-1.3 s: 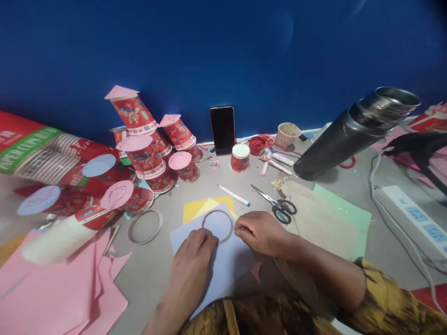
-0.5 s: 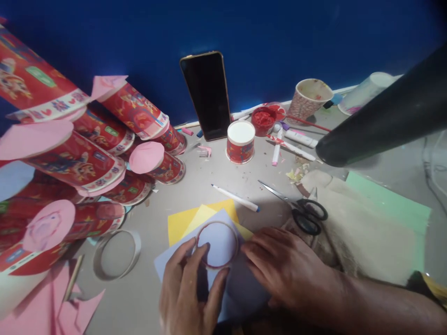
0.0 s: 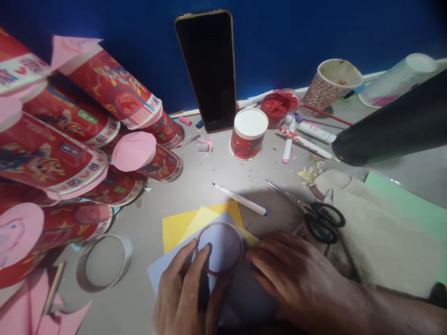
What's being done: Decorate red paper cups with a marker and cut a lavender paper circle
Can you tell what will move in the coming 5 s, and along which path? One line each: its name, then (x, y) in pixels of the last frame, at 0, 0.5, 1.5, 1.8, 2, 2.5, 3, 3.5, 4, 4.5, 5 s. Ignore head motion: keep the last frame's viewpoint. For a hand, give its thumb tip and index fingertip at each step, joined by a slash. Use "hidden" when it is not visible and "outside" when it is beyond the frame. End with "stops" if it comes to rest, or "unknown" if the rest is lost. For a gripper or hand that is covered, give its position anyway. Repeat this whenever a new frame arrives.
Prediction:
thin red paper cup rim ring: (220, 248) (220, 246) (220, 244) (220, 244) (219, 244) (220, 243) (221, 248) (220, 246) (218, 252) (218, 259) (219, 255)
white marker with blue end: (240, 199) (240, 199) (240, 199) (240, 199) (240, 199) (240, 199) (240, 199) (240, 199) (235, 196) (244, 210) (254, 251)
left hand: (211, 269)/(206, 246) (212, 267)/(207, 242) (212, 266)/(206, 244) (213, 265)/(207, 242) (214, 265)/(208, 241) (217, 266)/(206, 245) (212, 286)/(223, 280) (211, 281)/(226, 275) (214, 290)/(226, 279) (210, 303)/(226, 295) (209, 304)/(223, 291)
right hand: (255, 265)/(255, 277) (255, 272)/(256, 276) (253, 271)/(254, 276) (253, 271)/(256, 276) (254, 275)/(257, 277) (252, 268)/(256, 270) (247, 257)/(256, 267) (247, 256)/(255, 265) (249, 210)/(253, 201) (253, 213)/(254, 211) (251, 251)/(257, 239)

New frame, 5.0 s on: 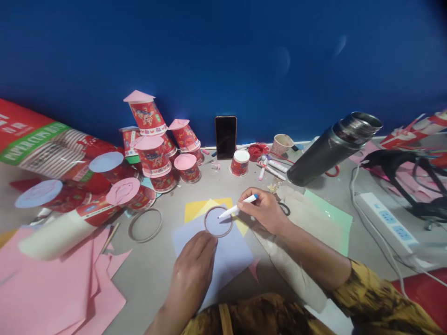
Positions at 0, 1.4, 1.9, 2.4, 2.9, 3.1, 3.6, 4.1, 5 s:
thin red paper cup rim ring: (219, 221) (218, 223) (218, 221) (218, 223) (218, 222) (218, 222) (217, 225) (219, 223) (172, 236)
white marker with blue end: (237, 207) (223, 214) (223, 219) (222, 215) (217, 217) (215, 218) (209, 220) (234, 219) (245, 198)
left hand: (211, 247)/(219, 242) (213, 248)/(219, 241) (213, 247)/(220, 242) (214, 246)/(220, 243) (213, 247)/(222, 246) (213, 246)/(222, 245) (213, 247)/(221, 244) (212, 248)/(219, 243) (180, 242)/(165, 221)
right hand: (236, 205)/(240, 206) (220, 215)/(216, 215) (220, 217)/(220, 221) (219, 212)/(221, 212) (213, 207)/(212, 204) (212, 207)/(211, 205) (208, 220)/(209, 220) (232, 222)/(227, 222) (249, 210)/(243, 212)

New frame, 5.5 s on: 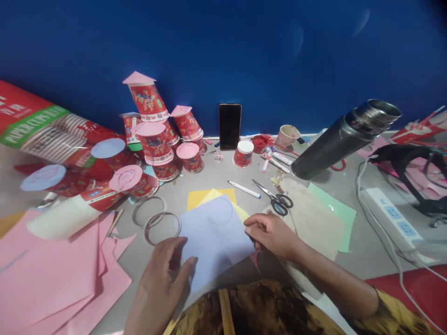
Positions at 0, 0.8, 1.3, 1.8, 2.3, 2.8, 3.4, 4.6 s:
lavender paper sheet: (214, 238) (239, 241) (224, 221) (212, 220) (199, 222) (199, 231) (203, 234) (193, 236)
black-handled scissors: (275, 198) (275, 198) (273, 199) (286, 190) (262, 208) (256, 218) (254, 219) (252, 223)
left hand: (190, 254)/(185, 241) (202, 232)/(207, 220) (217, 226)/(213, 225) (199, 220)/(198, 218) (182, 220)/(178, 212) (181, 229)/(177, 222) (186, 235)/(180, 227) (179, 233)/(170, 231)
right hand: (246, 230)/(243, 227) (266, 224)/(265, 229) (283, 206)/(281, 204) (283, 197)/(282, 202) (272, 217)/(252, 226) (253, 234)/(250, 232) (247, 236)/(250, 233) (246, 241)/(251, 239)

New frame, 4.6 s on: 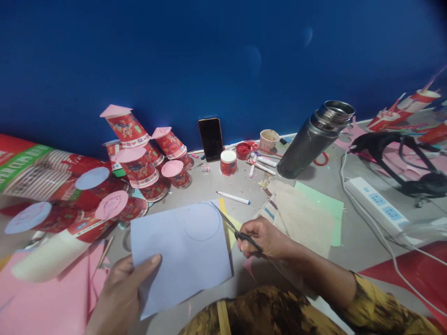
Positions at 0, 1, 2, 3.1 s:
lavender paper sheet: (182, 255) (174, 262) (162, 266) (192, 217)
black-handled scissors: (237, 234) (237, 240) (236, 246) (230, 197)
left hand: (167, 255)/(160, 253) (161, 259)/(155, 262) (155, 261)/(144, 266) (154, 262)/(165, 247)
right hand: (234, 253)/(241, 249) (238, 261)/(243, 255) (237, 268)/(246, 261) (219, 209)/(218, 210)

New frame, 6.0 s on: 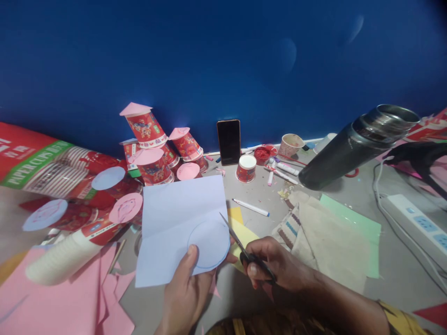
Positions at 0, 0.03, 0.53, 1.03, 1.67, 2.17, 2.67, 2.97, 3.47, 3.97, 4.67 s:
lavender paper sheet: (183, 229) (183, 229) (184, 229) (185, 229) (181, 232) (182, 240) (183, 240) (190, 238) (193, 238) (193, 238) (197, 238)
black-handled scissors: (246, 254) (246, 254) (247, 256) (247, 256) (247, 263) (250, 273) (251, 276) (250, 278) stops
left hand: (194, 244)/(207, 233) (194, 244)/(208, 234) (198, 245)/(213, 238) (198, 245)/(211, 239) (195, 253)/(214, 249) (196, 263)/(209, 241) (192, 267)/(194, 242) (189, 254)/(176, 238) (191, 258)/(179, 234) (189, 256)/(179, 234) (196, 259)/(181, 232)
right hand: (241, 275)/(250, 278) (240, 276)/(250, 278) (244, 279)/(252, 278) (244, 280)/(252, 279) (247, 293)/(256, 289) (250, 307)/(260, 296) (252, 311)/(261, 299) (250, 311)/(261, 302) (251, 313)/(260, 304) (252, 313)/(262, 305) (253, 314)/(262, 308)

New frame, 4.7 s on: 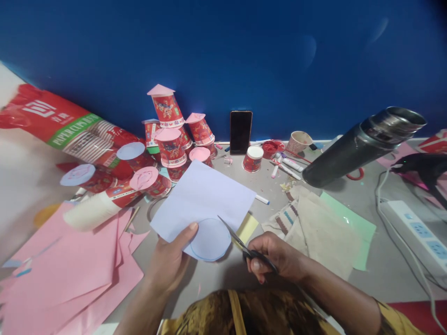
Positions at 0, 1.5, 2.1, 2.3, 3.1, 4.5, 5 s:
lavender paper sheet: (203, 209) (213, 212) (212, 216) (214, 218) (212, 222) (221, 220) (220, 219)
black-handled scissors: (247, 249) (247, 253) (249, 256) (250, 257) (250, 257) (256, 254) (254, 253)
left hand: (202, 223)/(189, 203) (208, 225)/(207, 214) (212, 227)/(209, 214) (213, 228)/(210, 216) (215, 229)/(212, 217) (227, 226)/(228, 217) (223, 226)/(224, 215)
right hand: (245, 271)/(253, 273) (247, 275)/(253, 278) (251, 278)/(262, 283) (253, 280)/(265, 285) (254, 278)/(265, 281) (260, 273)/(269, 278) (259, 272)/(267, 276)

